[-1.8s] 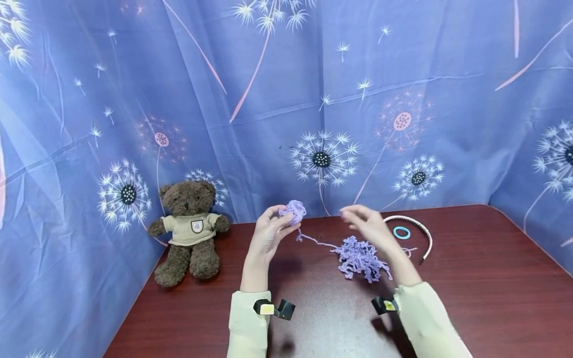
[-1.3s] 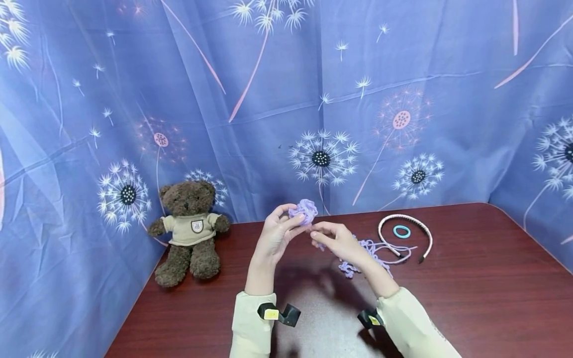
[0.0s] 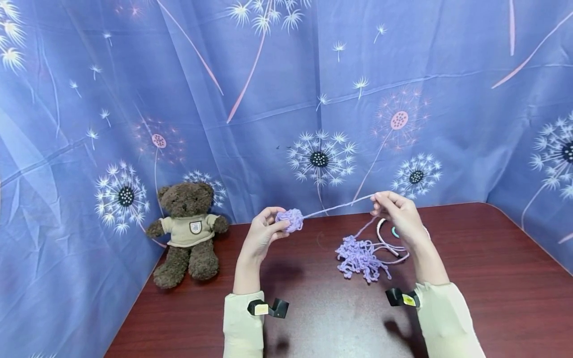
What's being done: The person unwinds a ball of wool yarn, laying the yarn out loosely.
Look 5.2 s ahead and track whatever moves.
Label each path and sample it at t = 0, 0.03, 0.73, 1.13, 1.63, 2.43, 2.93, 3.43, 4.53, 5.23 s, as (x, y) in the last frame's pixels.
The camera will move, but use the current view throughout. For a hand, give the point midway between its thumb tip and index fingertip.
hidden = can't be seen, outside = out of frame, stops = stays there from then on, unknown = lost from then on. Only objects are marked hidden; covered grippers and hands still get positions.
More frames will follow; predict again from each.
lilac ball of wool yarn: (291, 220) (290, 220) (260, 214) (269, 213) (302, 219) (301, 222) (327, 267) (332, 264) (277, 225) (251, 221)
left hand: (290, 218) (289, 217) (258, 213) (268, 211) (300, 215) (293, 216) (326, 239) (336, 260) (281, 224) (254, 219)
right hand: (375, 198) (377, 197) (419, 193) (395, 207) (361, 208) (347, 210) (342, 215) (355, 207) (403, 196) (423, 198)

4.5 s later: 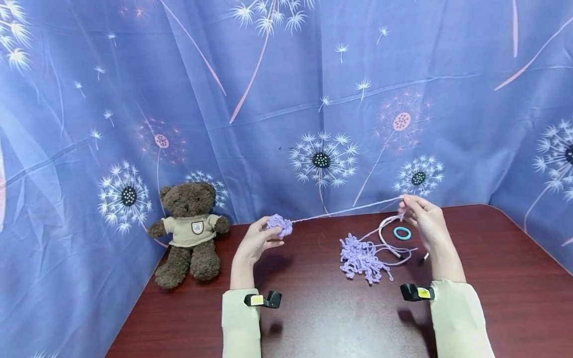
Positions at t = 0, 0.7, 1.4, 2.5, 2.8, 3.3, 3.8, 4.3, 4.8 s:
lilac ball of wool yarn: (279, 226) (253, 221) (228, 223) (313, 223) (318, 226) (310, 224) (295, 216) (281, 211) (282, 211)
left hand: (283, 225) (256, 219) (232, 220) (319, 222) (322, 224) (313, 222) (297, 218) (282, 214) (283, 213)
right hand: (405, 198) (426, 199) (446, 201) (327, 222) (330, 222) (357, 207) (389, 198) (408, 197) (399, 199)

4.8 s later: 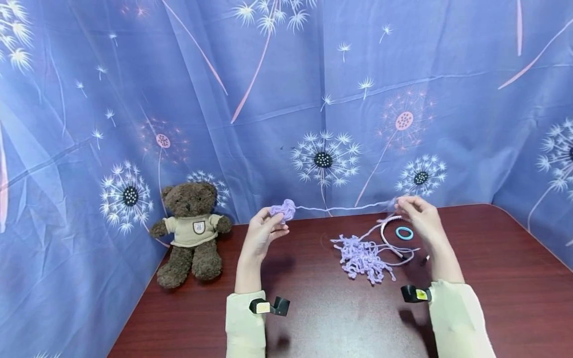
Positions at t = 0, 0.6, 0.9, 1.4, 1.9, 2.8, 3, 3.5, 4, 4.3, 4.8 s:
lilac ball of wool yarn: (284, 211) (317, 220) (319, 223) (299, 223) (293, 221) (271, 212) (278, 211) (304, 213) (319, 214) (317, 213) (300, 211)
left hand: (285, 213) (317, 222) (318, 223) (298, 220) (290, 217) (271, 213) (277, 212) (303, 215) (317, 219) (314, 218) (298, 214)
right hand: (401, 199) (338, 216) (332, 225) (358, 206) (378, 198) (421, 194) (408, 196) (348, 213) (319, 233) (322, 231) (346, 214)

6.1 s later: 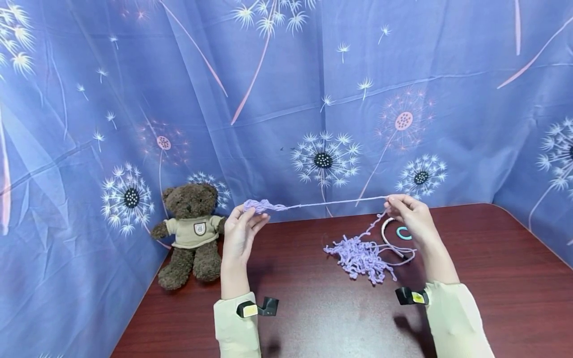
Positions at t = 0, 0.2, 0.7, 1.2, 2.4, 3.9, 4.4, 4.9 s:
lilac ball of wool yarn: (260, 207) (256, 206) (254, 204) (251, 210) (273, 214) (279, 215) (273, 213) (291, 214)
left hand: (255, 207) (252, 206) (246, 205) (244, 207) (269, 207) (272, 209) (266, 208) (286, 211)
right hand: (391, 198) (393, 198) (397, 199) (416, 196) (405, 193) (389, 197) (419, 197) (376, 203)

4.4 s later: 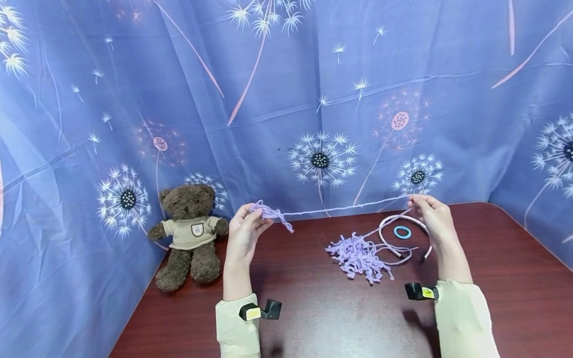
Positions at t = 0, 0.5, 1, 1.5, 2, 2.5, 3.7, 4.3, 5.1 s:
lilac ball of wool yarn: (270, 214) (288, 215) (297, 218) (276, 212) (274, 210) (276, 210) (280, 213) (283, 229) (343, 253)
left hand: (263, 209) (283, 211) (293, 213) (270, 209) (266, 209) (269, 210) (271, 210) (278, 207) (339, 243)
right hand: (415, 196) (373, 203) (315, 234) (350, 211) (379, 199) (381, 199) (380, 199) (370, 201) (347, 211)

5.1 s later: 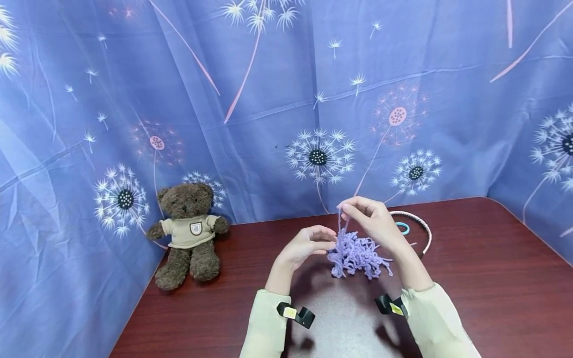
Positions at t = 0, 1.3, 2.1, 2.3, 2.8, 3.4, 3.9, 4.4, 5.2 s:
lilac ball of wool yarn: (341, 251) (341, 255) (308, 235) (297, 229) (282, 222) (286, 218) (300, 220) (309, 228) (301, 232)
left hand: (337, 241) (345, 264) (310, 230) (297, 225) (279, 216) (279, 214) (294, 220) (310, 223) (299, 225)
right hand: (344, 208) (371, 194) (400, 186) (406, 186) (409, 190) (382, 196) (316, 228) (317, 228) (335, 213)

